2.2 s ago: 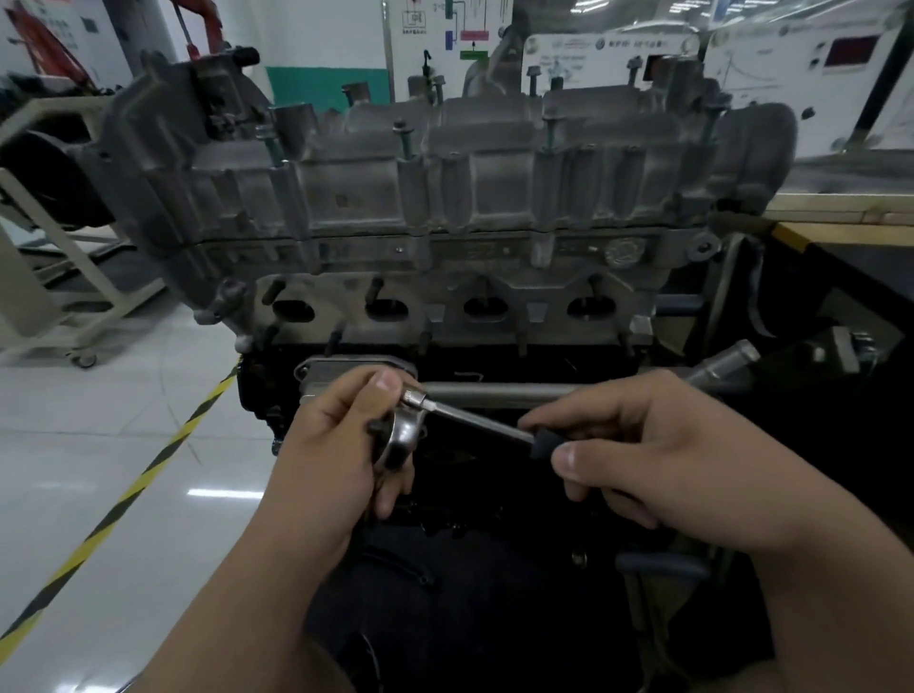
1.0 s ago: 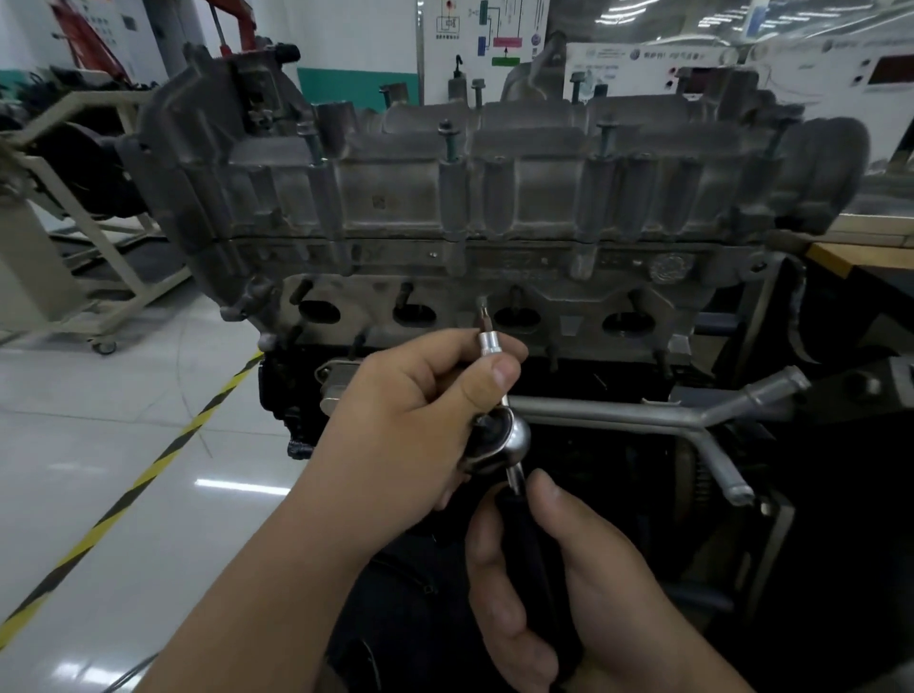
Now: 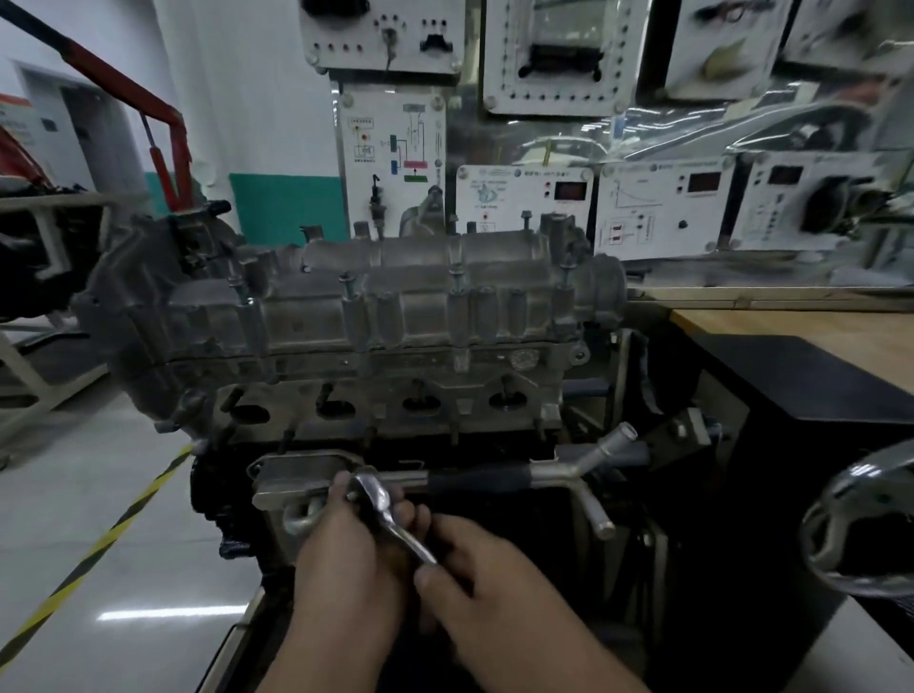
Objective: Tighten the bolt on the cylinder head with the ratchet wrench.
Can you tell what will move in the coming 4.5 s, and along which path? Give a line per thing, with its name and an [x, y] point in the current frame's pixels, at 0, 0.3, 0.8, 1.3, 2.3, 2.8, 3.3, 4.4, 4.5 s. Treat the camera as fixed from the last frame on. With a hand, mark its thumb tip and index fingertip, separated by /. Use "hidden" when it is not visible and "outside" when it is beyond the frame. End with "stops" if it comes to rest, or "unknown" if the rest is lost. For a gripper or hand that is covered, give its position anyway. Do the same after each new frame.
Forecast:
ratchet wrench with green grip: [414, 546] [443, 586] [483, 579] [454, 593] outside hidden hidden outside outside
black-handled socket driver: [357, 493] [336, 542] [326, 573] [352, 602] [465, 687] outside outside [590, 81] [593, 68]
small bit socket: [243, 536] [205, 566] [172, 597] hidden hidden hidden outside [587, 228] [591, 217]
left hand: [354, 458]/[377, 470] [234, 524]/[264, 530] [206, 550]/[233, 567] [275, 576]/[294, 592] outside/[522, 672] [513, 334]/[501, 368] [875, 639]/[783, 651] [639, 36]/[626, 56] [654, 3]/[633, 26]
right hand: [408, 571]/[392, 533] [449, 614]/[431, 525] [470, 573]/[453, 564] [443, 625]/[430, 546] [574, 644]/[512, 610] unknown

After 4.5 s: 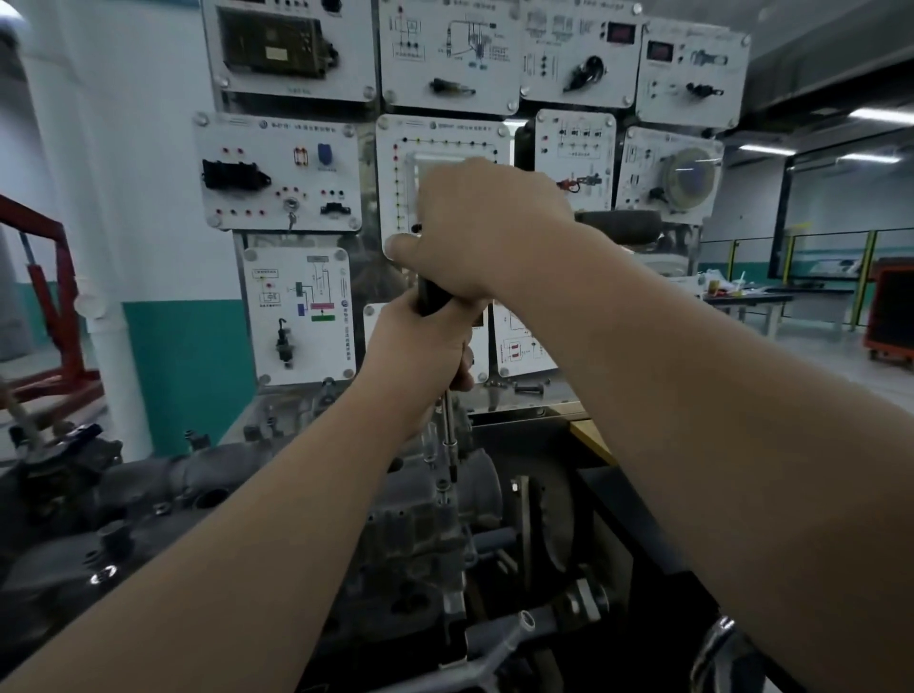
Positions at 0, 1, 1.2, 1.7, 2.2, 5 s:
ratchet wrench with green grip: [583, 226] [666, 588] outside outside outside outside
black-handled socket driver: [438, 343] [574, 593] outside outside outside outside
left hand: [479, 295]/[465, 312] [512, 566]/[478, 636] [542, 638]/[503, 692] [504, 667]/outside outside unknown
right hand: [399, 227]/[443, 233] [590, 457]/[576, 509] [682, 584]/[620, 570] [862, 659]/[800, 646] outside outside

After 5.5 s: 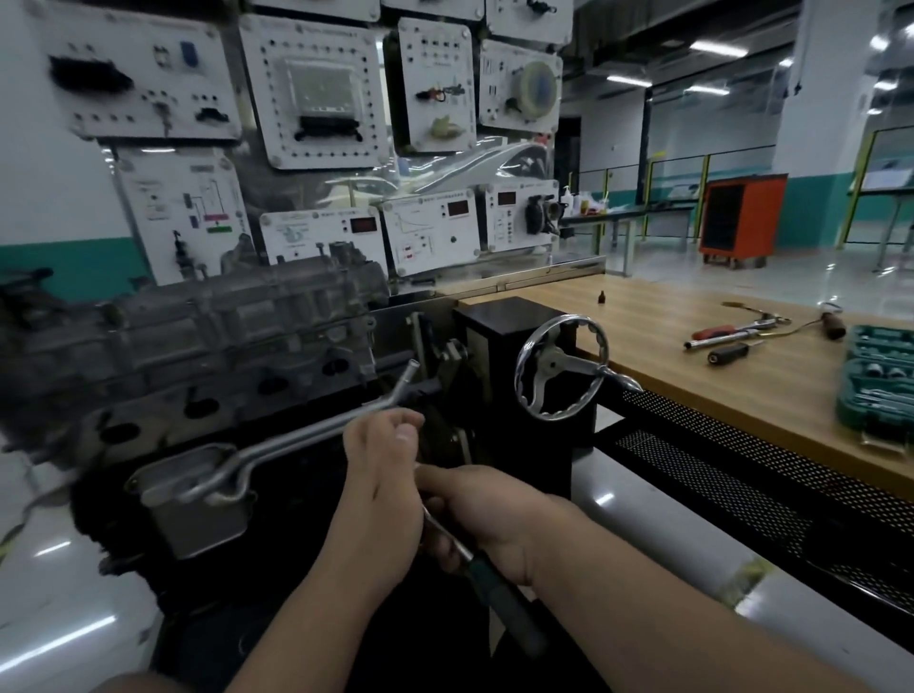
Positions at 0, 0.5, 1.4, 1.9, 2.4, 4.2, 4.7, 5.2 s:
ratchet wrench with green grip: [471, 560] [466, 539] [397, 218] [395, 225] [396, 226] [381, 236] [395, 228] [322, 282]
right hand: [394, 466]/[407, 506] [373, 450]/[372, 519] [388, 223]/[400, 200] [391, 231]/[401, 217] [396, 225]/[401, 217] [320, 219]/[302, 205] [333, 202]/[312, 217] [293, 248]/[282, 218]

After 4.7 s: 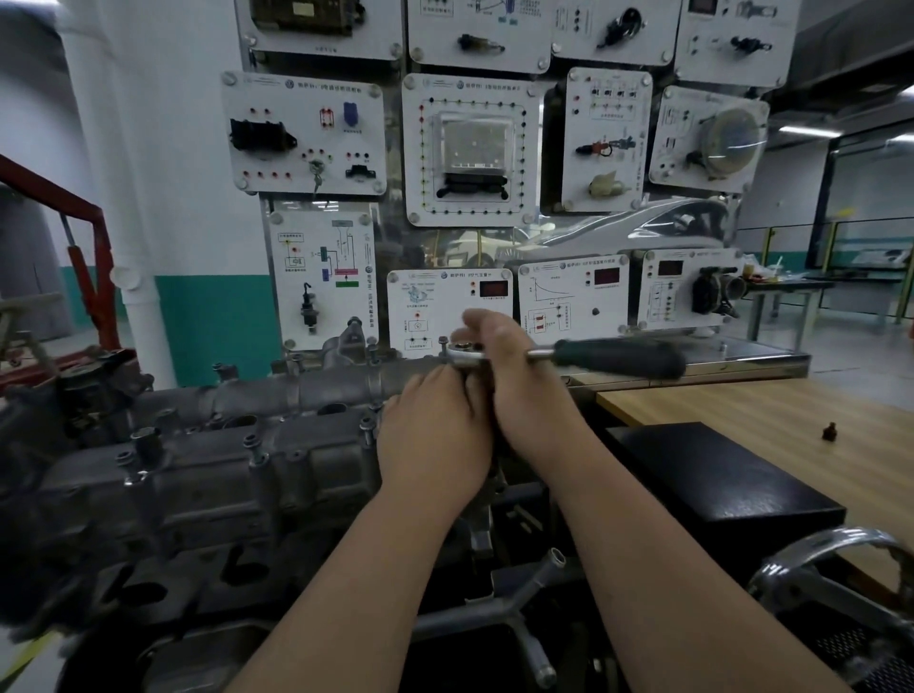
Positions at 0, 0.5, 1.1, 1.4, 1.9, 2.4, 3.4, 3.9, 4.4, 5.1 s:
ratchet wrench with green grip: [564, 353] [437, 414] [550, 308] [469, 355] [565, 383] [468, 349] [496, 435] [537, 416] [567, 378] [576, 353]
left hand: [450, 368]/[459, 384] [456, 409]/[458, 380] [468, 362]/[471, 401] [471, 371]/[472, 399] [480, 370]/[473, 395] [481, 372]/[476, 413] [458, 385]/[465, 389] [485, 374]/[472, 393] [479, 373]/[479, 391] [485, 377]/[484, 397]
right hand: [475, 315]/[438, 327] [403, 378]/[395, 325] [635, 211]/[608, 187] [448, 369]/[459, 353] [451, 378]/[502, 364] [455, 377]/[516, 367] [441, 380]/[515, 382] [438, 378]/[426, 330] [445, 371]/[422, 331] [462, 390]/[503, 372]

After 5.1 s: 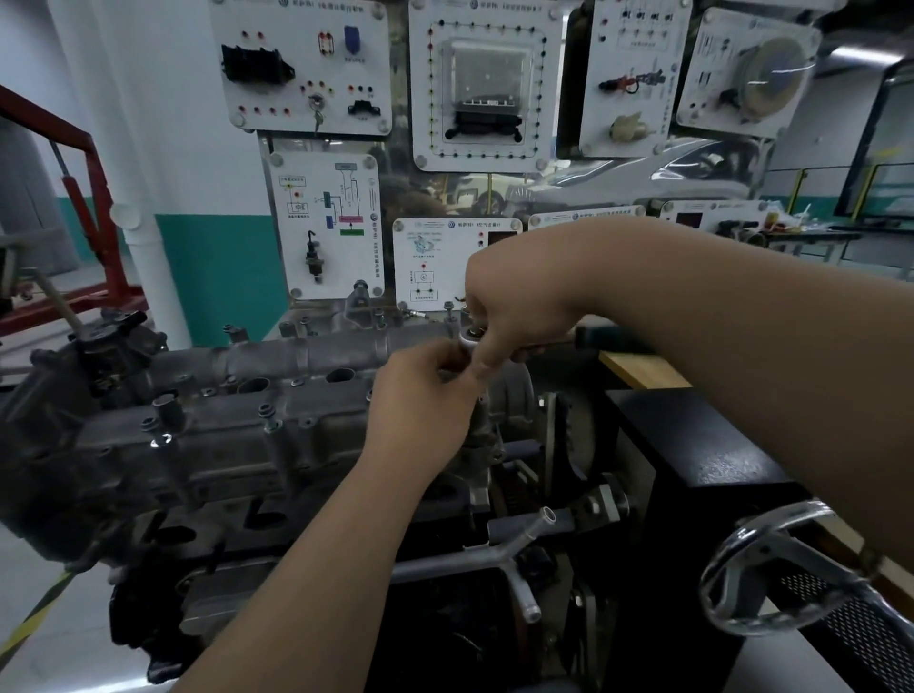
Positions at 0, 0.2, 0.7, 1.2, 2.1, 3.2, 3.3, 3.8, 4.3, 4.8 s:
ratchet wrench with green grip: [578, 337] [573, 345] [514, 403] [539, 385] [543, 391] [469, 339] [560, 344] [546, 394] [505, 394] [571, 351]
left hand: [487, 356]/[486, 375] [484, 358]/[484, 377] [475, 359]/[474, 377] [478, 358]/[478, 382] [472, 362]/[480, 388] [478, 360]/[485, 367] [489, 363]/[487, 364] [480, 360]/[485, 370] [469, 368]/[476, 379] [487, 362]/[480, 381]
right hand: [465, 369]/[506, 353] [454, 356]/[509, 354] [439, 360]/[512, 365] [436, 351]/[499, 354] [444, 363]/[467, 344] [467, 364]/[467, 335] [464, 363]/[506, 363] [443, 365]/[514, 374] [438, 366]/[509, 372] [458, 372]/[508, 366]

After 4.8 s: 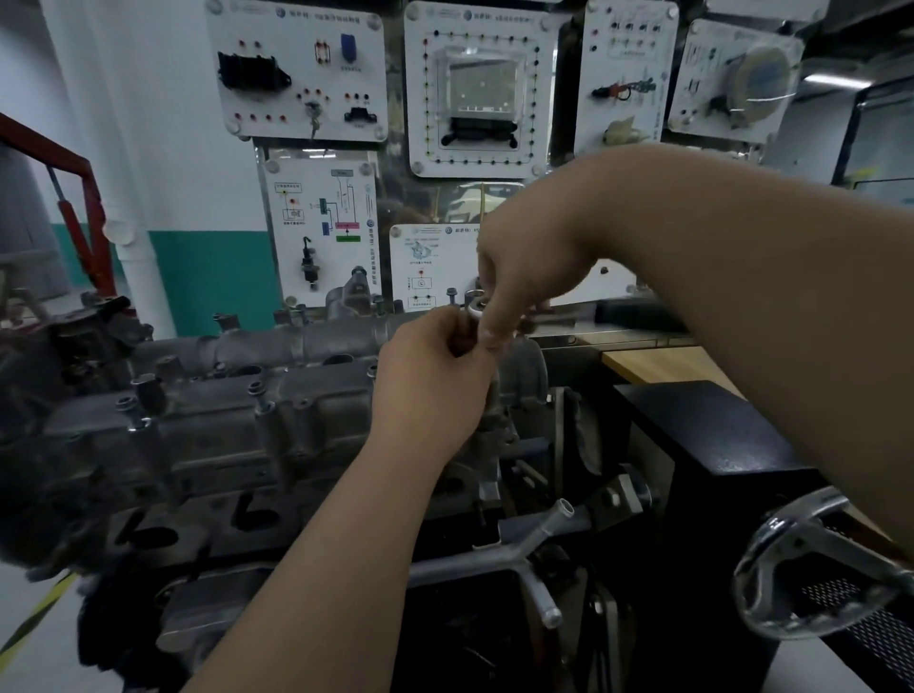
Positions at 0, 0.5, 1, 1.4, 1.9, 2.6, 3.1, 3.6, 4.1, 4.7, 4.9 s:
ratchet wrench with green grip: [588, 313] [600, 327] [593, 309] [596, 332] [592, 299] [518, 366] [495, 382] [591, 328] [587, 303] [597, 315] [585, 346]
right hand: [467, 341]/[521, 332] [469, 346]/[521, 335] [480, 345]/[520, 321] [457, 338]/[517, 326] [467, 341]/[503, 322] [439, 325]/[526, 337] [450, 335]/[532, 347] [468, 346]/[534, 340] [482, 338]/[516, 318] [460, 334]/[518, 339] [452, 333]/[524, 322]

